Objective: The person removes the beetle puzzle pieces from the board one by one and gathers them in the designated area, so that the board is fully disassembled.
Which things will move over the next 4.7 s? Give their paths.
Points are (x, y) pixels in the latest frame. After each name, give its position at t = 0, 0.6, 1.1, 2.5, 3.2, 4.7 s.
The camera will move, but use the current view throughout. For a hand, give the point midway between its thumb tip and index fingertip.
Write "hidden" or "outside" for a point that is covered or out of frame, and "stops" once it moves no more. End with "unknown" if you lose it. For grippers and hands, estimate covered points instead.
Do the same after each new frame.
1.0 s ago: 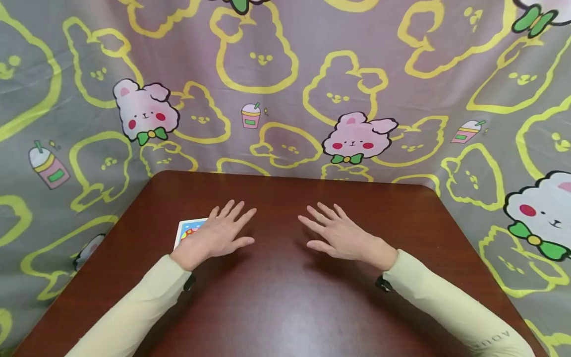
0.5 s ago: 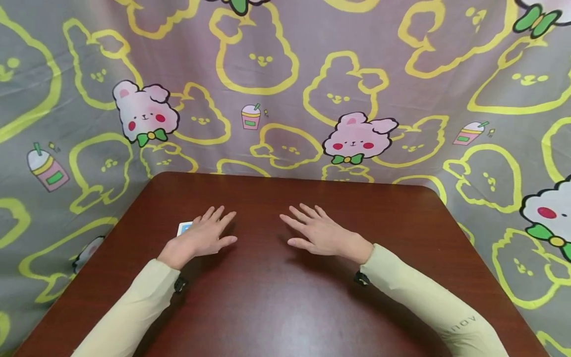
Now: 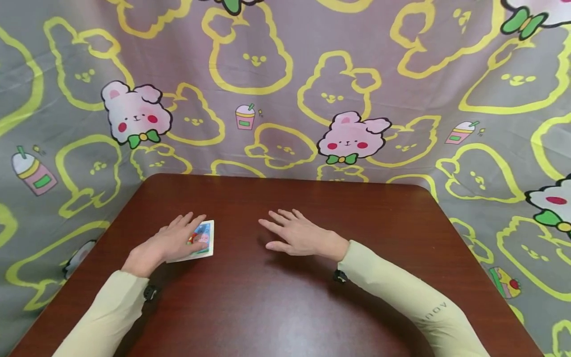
white beetle puzzle board: (198, 240) (196, 240) (201, 240) (237, 245) (252, 241) (294, 239)
blue puzzle piece with red tab: hidden (183, 230) (186, 231) (224, 233) (240, 230) (283, 229)
blue edge puzzle piece: hidden (195, 228) (198, 227) (236, 231) (252, 229) (294, 228)
blue corner puzzle piece: (206, 228) (206, 227) (208, 226) (247, 232) (263, 229) (306, 229)
red spotted puzzle piece: hidden (181, 242) (186, 242) (224, 245) (240, 241) (284, 239)
left hand: (205, 232) (178, 244) (183, 245) (224, 247) (241, 244) (278, 237)
right hand: (262, 235) (254, 243) (248, 250) (252, 249) (268, 247) (309, 248)

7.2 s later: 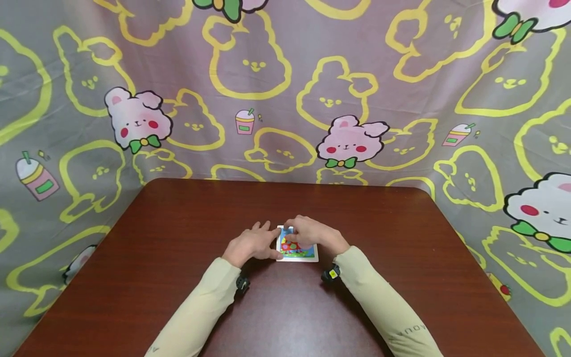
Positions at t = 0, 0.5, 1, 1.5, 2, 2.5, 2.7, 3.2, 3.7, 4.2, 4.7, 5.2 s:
blue puzzle piece with red tab: (285, 233) (285, 233) (285, 233) (285, 233) (285, 231) (285, 232) (288, 230) (308, 228) (325, 228) (329, 228) stops
right hand: (285, 236) (284, 237) (286, 235) (285, 235) (285, 234) (284, 229) (289, 227) (309, 227) (325, 226) (331, 226) (330, 227) (314, 222)

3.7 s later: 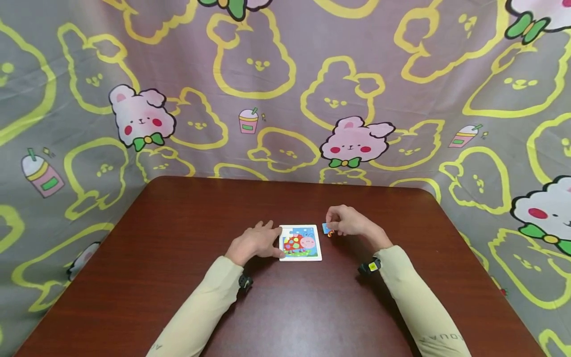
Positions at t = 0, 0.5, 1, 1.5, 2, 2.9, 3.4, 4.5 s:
right hand: (328, 227) (333, 227) (333, 228) (317, 223) (304, 229) (299, 237) stops

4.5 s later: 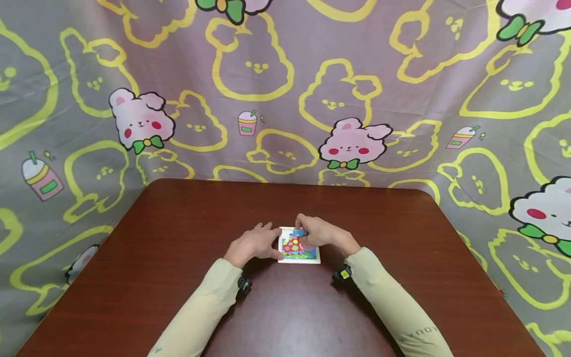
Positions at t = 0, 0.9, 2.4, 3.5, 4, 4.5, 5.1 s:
blue edge puzzle piece: (298, 233) (297, 233) (340, 228) (348, 232) stops
right hand: (298, 237) (300, 239) (341, 228) (349, 233) (350, 233) (339, 229) (318, 230)

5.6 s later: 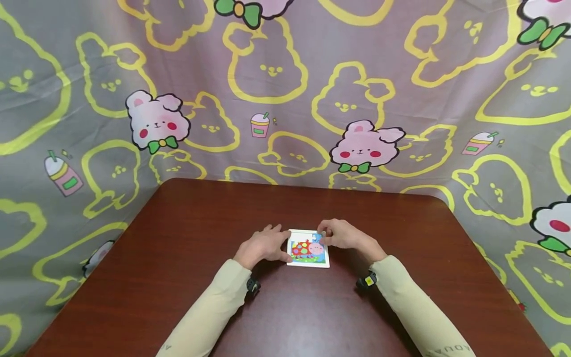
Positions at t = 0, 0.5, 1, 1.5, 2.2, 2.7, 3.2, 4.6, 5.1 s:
blue corner puzzle piece: (318, 237) (318, 237) (318, 237) (318, 236) (318, 236) (334, 234) (358, 234) (377, 240) (379, 239)
right hand: (319, 239) (318, 240) (317, 240) (318, 238) (317, 236) (333, 233) (357, 232) (377, 235) (374, 231)

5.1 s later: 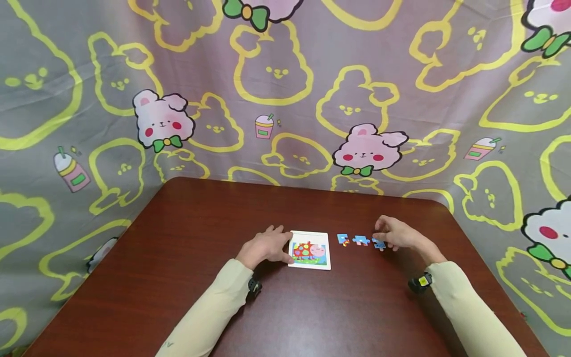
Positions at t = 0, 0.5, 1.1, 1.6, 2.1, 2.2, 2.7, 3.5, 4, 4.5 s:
red spotted puzzle piece: (299, 249) (299, 249) (299, 249) (299, 249) (299, 249) (299, 249) (299, 249) (302, 248) (301, 248) (309, 244)
right hand: (375, 234) (354, 224) (325, 225) (312, 233) (303, 243) (302, 245) (303, 250) (304, 248) (303, 252) (309, 243)

